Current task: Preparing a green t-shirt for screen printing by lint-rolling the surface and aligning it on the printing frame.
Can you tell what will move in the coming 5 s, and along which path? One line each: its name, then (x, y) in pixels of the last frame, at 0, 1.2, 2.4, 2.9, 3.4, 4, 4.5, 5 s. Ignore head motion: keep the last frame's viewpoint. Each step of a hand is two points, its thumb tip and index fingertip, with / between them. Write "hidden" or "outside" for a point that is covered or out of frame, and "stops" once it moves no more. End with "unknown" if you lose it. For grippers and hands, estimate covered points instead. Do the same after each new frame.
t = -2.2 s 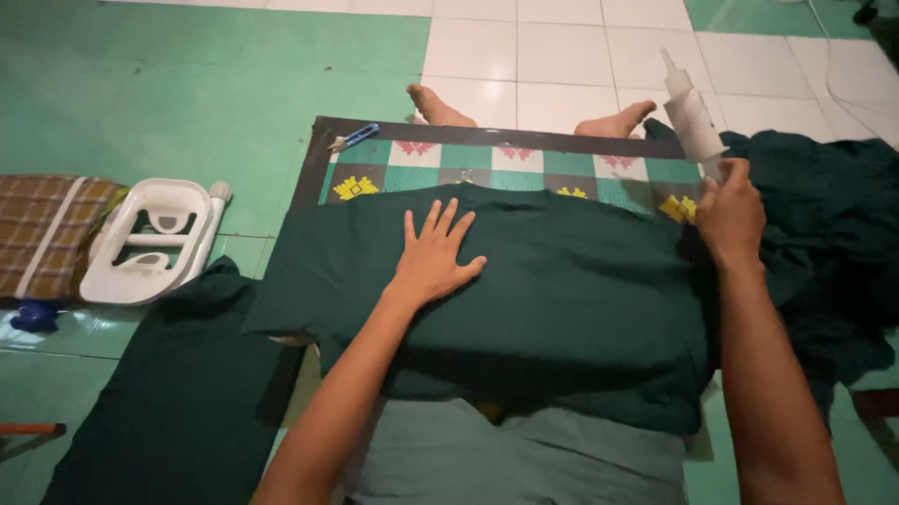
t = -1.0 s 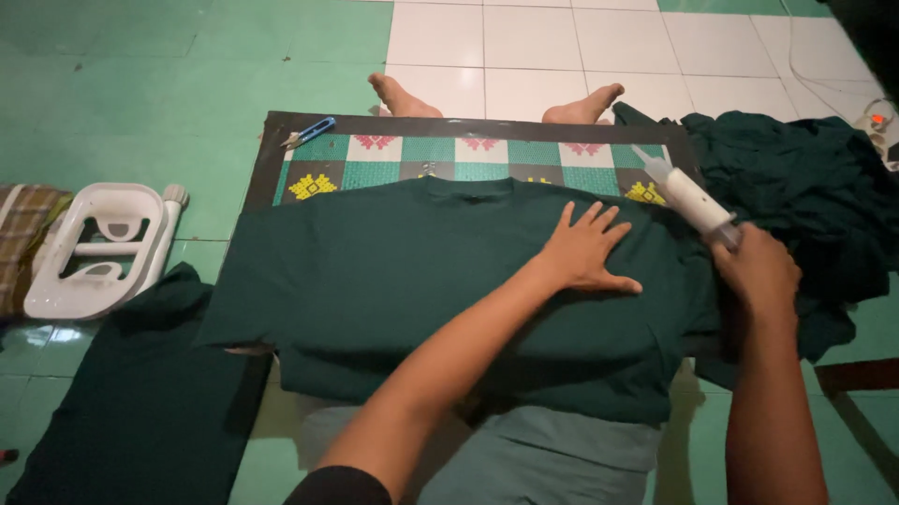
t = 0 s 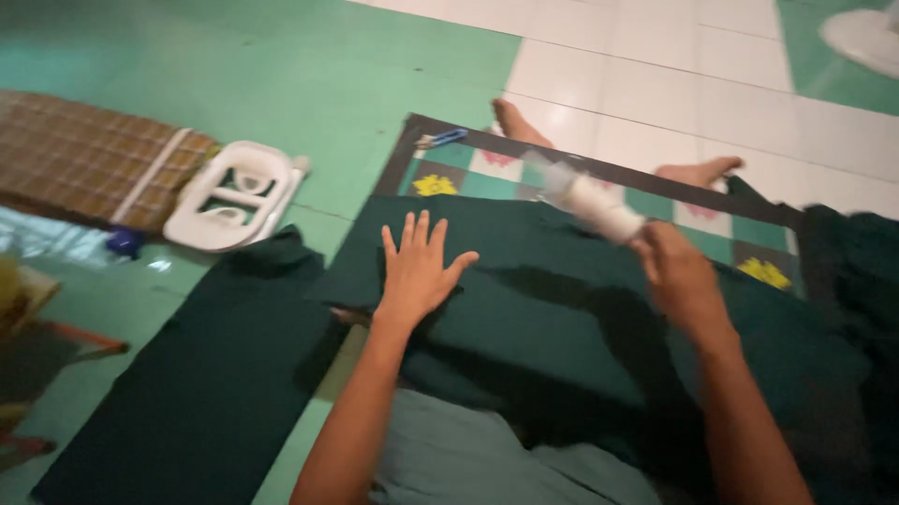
white lint roller: (605, 212) (504, 212) (473, 229) (464, 250) (455, 246) (464, 220) (523, 297) (564, 331)
left hand: (478, 259)/(445, 224) (447, 281)/(410, 232) (449, 284)/(391, 221) (450, 285)/(393, 218) (449, 282)/(400, 221) (446, 278)/(401, 211) (525, 349)/(491, 267) (513, 337)/(494, 279)
right hand: (640, 249)/(642, 241) (543, 227)/(544, 221) (532, 239)/(532, 231) (526, 247)/(527, 242) (528, 244)/(531, 237) (548, 247)/(548, 240) (557, 328)/(555, 311) (585, 409)/(596, 364)

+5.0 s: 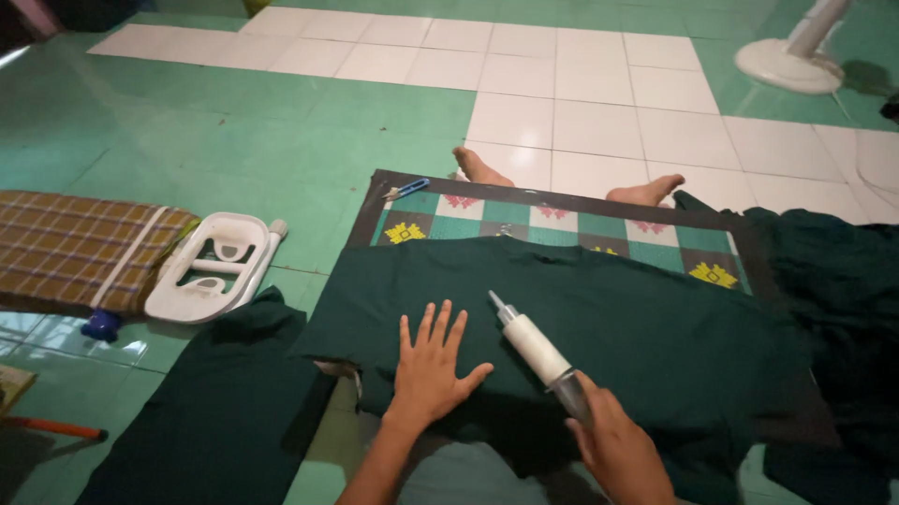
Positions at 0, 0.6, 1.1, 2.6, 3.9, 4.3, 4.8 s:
white lint roller: (539, 352) (611, 328) (592, 340) (650, 313) (665, 315) (688, 315) (762, 317)
right hand: (569, 426)/(574, 380) (625, 398)/(623, 359) (620, 415)/(617, 389) (668, 390)/(670, 362) (698, 380)/(693, 355) (716, 373)/(712, 351) (742, 377)/(768, 375)

